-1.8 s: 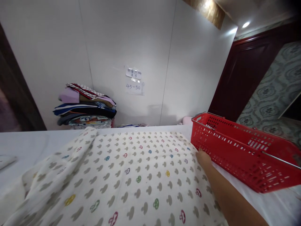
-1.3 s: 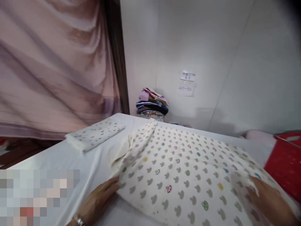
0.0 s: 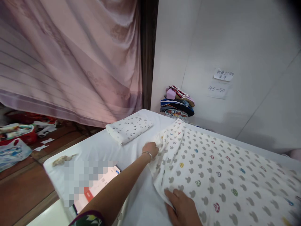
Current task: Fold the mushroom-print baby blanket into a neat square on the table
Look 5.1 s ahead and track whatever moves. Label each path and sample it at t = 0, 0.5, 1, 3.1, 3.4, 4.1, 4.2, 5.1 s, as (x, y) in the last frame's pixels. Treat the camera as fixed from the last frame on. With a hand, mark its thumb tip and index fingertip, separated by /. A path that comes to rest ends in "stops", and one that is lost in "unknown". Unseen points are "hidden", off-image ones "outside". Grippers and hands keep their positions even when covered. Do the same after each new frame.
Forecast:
mushroom-print baby blanket: (216, 173) (212, 171) (207, 171) (154, 152) (148, 151) (168, 151) (168, 151) (170, 147)
left hand: (155, 149)/(155, 149) (147, 146)/(144, 145) (133, 133)/(132, 133) (108, 151)/(105, 156) (108, 155)/(105, 159) (118, 150)/(119, 149) (124, 147)/(124, 147) (125, 147)/(126, 146)

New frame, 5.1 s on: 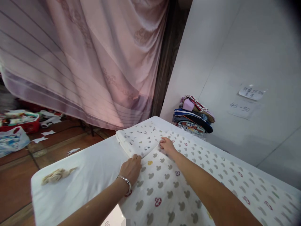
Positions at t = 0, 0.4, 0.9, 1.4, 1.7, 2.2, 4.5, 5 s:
mushroom-print baby blanket: (198, 176) (210, 186) (238, 216) (227, 208) (219, 199) (206, 184) outside outside
smartphone with lit screen: (114, 218) (114, 218) (114, 218) (114, 218) (114, 218) outside (122, 183) hidden
left hand: (138, 165)/(140, 163) (140, 163)/(139, 162) (138, 163)/(137, 163) (135, 162)/(130, 167) (121, 208)/(117, 186) outside/(101, 215) unknown
right hand: (162, 144)/(160, 138) (153, 163)/(156, 152) (167, 180)/(170, 166) (164, 178)/(166, 165) (165, 181)/(166, 168) (166, 181)/(166, 169) (205, 220)/(194, 203) outside

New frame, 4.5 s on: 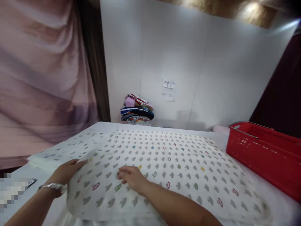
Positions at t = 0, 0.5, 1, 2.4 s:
mushroom-print baby blanket: (162, 166) (181, 157) (188, 163) (198, 161)
right hand: (118, 174)/(118, 171) (199, 157)/(192, 163) unknown

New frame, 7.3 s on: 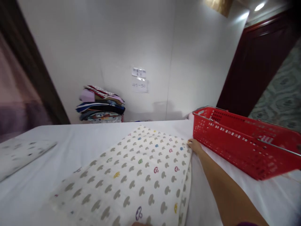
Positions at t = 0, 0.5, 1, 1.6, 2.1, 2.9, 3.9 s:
mushroom-print baby blanket: (139, 173) (138, 174) (132, 189) (115, 100) (123, 151) (120, 158) (123, 156)
right hand: (188, 144)/(187, 140) (192, 147)/(192, 147) (210, 145)/(206, 138) (188, 95)/(191, 90) (176, 170)/(176, 167) (177, 193)/(175, 171) (177, 181)/(177, 168)

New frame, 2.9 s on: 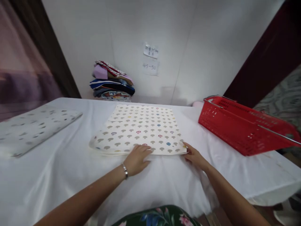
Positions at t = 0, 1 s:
left hand: (148, 161)/(153, 153) (179, 144)/(178, 146)
right hand: (185, 156)/(183, 143) (185, 149)/(184, 141)

